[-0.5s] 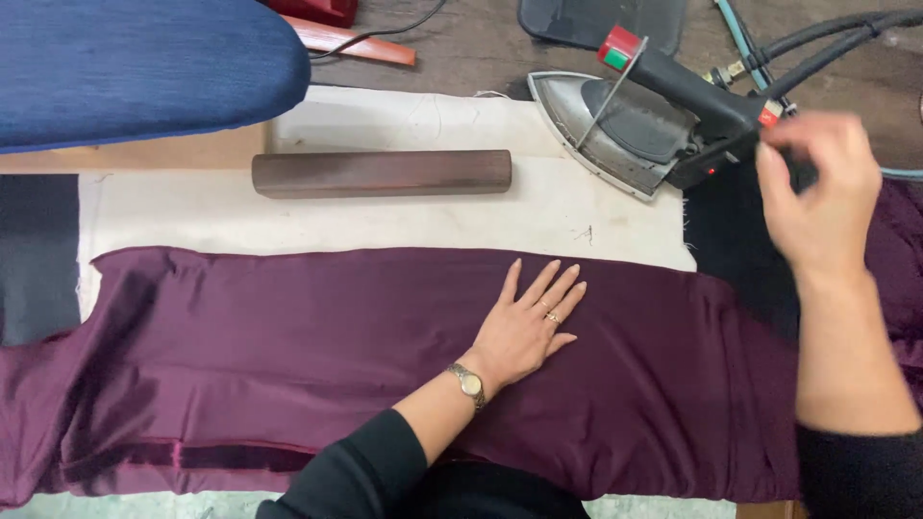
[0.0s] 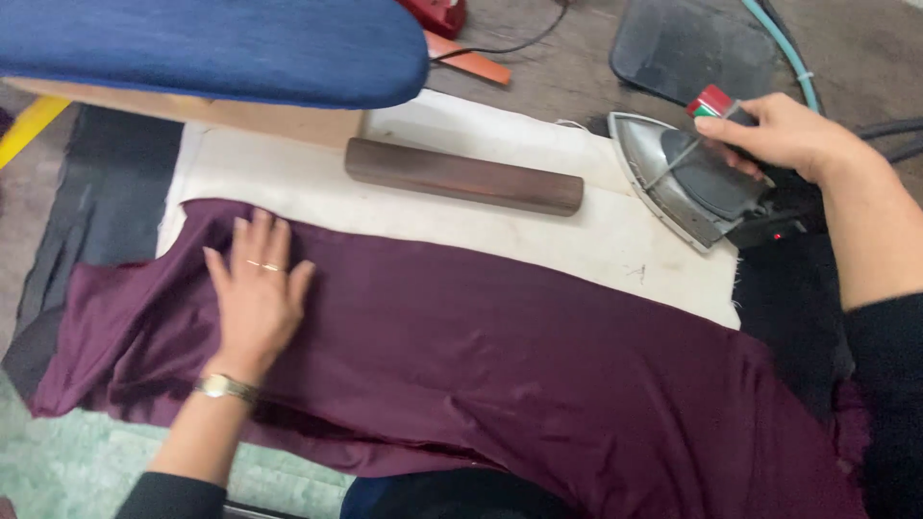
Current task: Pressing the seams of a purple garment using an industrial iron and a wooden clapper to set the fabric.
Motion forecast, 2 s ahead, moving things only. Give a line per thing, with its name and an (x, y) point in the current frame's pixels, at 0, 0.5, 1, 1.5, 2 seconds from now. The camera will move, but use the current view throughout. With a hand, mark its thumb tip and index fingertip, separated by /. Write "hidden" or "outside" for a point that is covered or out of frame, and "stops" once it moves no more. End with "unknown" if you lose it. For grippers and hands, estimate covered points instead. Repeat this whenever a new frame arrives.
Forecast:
steel industrial steam iron: (692, 176) (632, 320) (492, 310) (347, 288) (271, 276)
long purple garment: (447, 368) (401, 348) (368, 356) (326, 363) (303, 359)
left hand: (308, 268)/(285, 224) (221, 216)/(167, 214) (219, 225)/(190, 225) (218, 222)/(205, 199) (189, 195)/(170, 178)
right hand: (693, 127)/(729, 161) (629, 302)/(670, 326) (464, 315)/(511, 310) (305, 285)/(370, 277) (218, 266)/(293, 256)

